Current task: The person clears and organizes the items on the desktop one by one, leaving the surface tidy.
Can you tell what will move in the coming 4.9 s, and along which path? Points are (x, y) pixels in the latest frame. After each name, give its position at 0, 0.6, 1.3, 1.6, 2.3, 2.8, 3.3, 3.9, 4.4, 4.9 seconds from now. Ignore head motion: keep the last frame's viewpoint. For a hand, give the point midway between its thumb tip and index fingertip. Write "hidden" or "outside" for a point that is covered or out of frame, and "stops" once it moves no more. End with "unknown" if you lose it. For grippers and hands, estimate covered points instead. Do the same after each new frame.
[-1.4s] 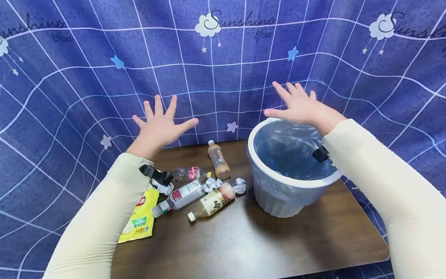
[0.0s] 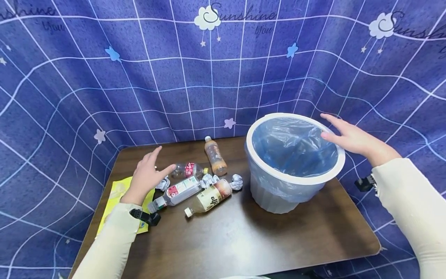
clear water bottle with red and white label: (179, 191) (179, 191) (180, 189) (180, 189) (180, 185) (181, 174) (183, 162) (190, 148) (200, 132) (214, 120)
left hand: (162, 155) (166, 171) (170, 185) (171, 189) (171, 188) (172, 177) (174, 165) (182, 151) (190, 136) (203, 123)

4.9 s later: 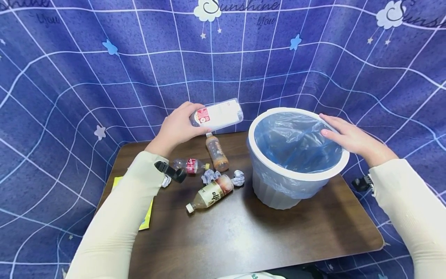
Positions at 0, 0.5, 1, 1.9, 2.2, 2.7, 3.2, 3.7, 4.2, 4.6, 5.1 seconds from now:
clear water bottle with red and white label: (215, 115) (241, 110) (260, 117) (267, 124) (271, 123) (272, 125) (276, 148) hidden hidden hidden hidden
left hand: (204, 119) (228, 112) (248, 116) (254, 122) (257, 121) (260, 120) (259, 107) (231, 103) (202, 127) (196, 153) (197, 174)

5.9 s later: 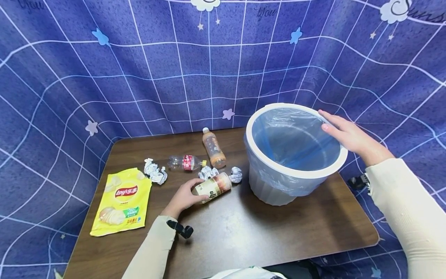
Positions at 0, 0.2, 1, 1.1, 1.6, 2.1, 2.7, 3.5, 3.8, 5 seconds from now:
tea bottle with cream peach label: (208, 188) (208, 187) (205, 161) (204, 159) (204, 145) (205, 131) (221, 116) (249, 119) (256, 121) (268, 156)
left hand: (202, 188) (202, 186) (196, 162) (195, 159) (195, 147) (195, 132) (213, 116) (240, 119) (247, 116) (177, 120)

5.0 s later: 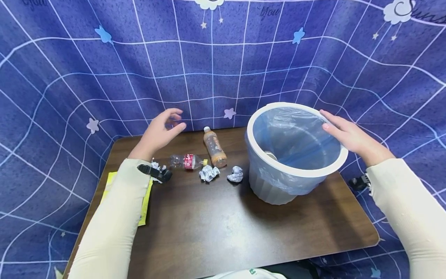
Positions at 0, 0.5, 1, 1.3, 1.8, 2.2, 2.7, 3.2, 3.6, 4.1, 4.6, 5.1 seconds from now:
crumpled white paper ball: (160, 171) (160, 171) (160, 171) (160, 171) (163, 175) (163, 173) (165, 161) (171, 148) (179, 140) (188, 130) (202, 119) (216, 112)
left hand: (179, 118) (155, 142) (155, 162) (157, 168) (160, 175) (161, 172) (162, 160) (168, 148) (175, 140) (185, 130) (199, 119) (215, 112)

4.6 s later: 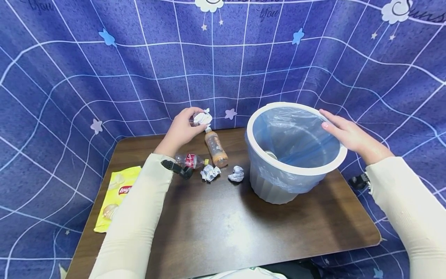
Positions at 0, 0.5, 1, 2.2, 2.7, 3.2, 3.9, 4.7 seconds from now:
crumpled white paper ball: (203, 119) (217, 112) (238, 109) (268, 145) stops
left hand: (200, 119) (215, 112) (236, 109) (235, 111) (186, 127) (157, 145) (149, 160) (150, 167)

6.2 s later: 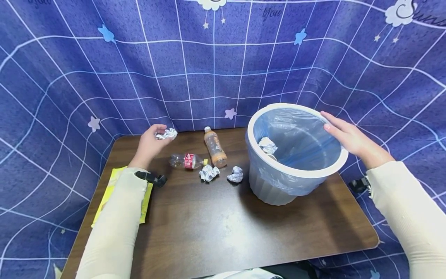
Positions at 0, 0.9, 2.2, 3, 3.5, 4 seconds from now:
crumpled white paper ball: (167, 134) (215, 116) (262, 143) stops
left hand: (164, 133) (212, 115) (246, 112) (192, 125) (179, 143) (178, 157)

